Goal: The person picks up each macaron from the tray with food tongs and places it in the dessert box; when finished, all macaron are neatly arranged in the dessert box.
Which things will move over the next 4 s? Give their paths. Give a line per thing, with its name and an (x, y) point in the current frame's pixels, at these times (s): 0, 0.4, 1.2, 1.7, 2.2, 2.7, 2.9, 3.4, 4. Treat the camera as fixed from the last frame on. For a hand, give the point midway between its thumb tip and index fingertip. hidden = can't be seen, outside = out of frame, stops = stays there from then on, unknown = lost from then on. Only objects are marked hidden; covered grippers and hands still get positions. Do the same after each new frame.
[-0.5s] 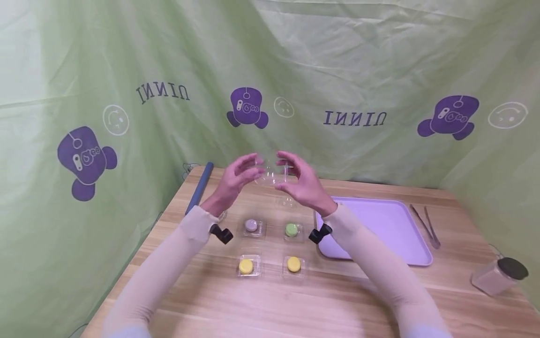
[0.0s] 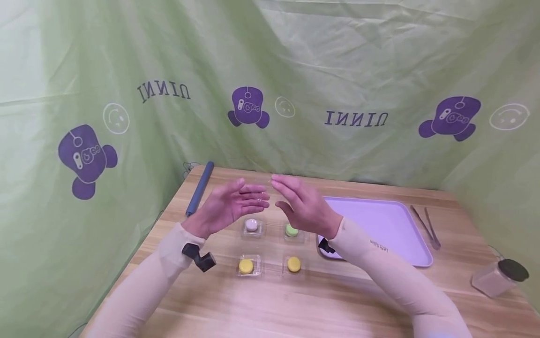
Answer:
clear plastic dome lid: (270, 196) (262, 204) (254, 216) (251, 247) (245, 263) (249, 260) stops
left hand: (256, 186) (256, 199) (248, 214) (247, 245) (244, 261) (247, 259) (247, 259) (246, 258) (254, 194)
right hand: (275, 193) (270, 206) (264, 214) (255, 248) (252, 264) (255, 261) (255, 260) (256, 257) (282, 196)

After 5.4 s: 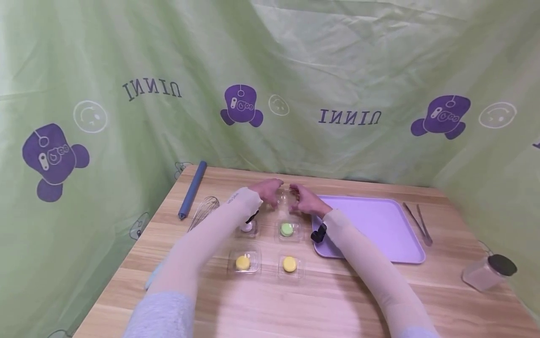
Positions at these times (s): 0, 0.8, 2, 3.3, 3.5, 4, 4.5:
clear plastic dome lid: (284, 198) (294, 184) (282, 202) (293, 247) (291, 258) (290, 264) (290, 263)
left hand: (279, 195) (283, 177) (275, 200) (293, 249) (293, 257) (288, 266) (287, 269)
right hand: (290, 198) (302, 183) (288, 203) (299, 250) (298, 259) (295, 266) (295, 267)

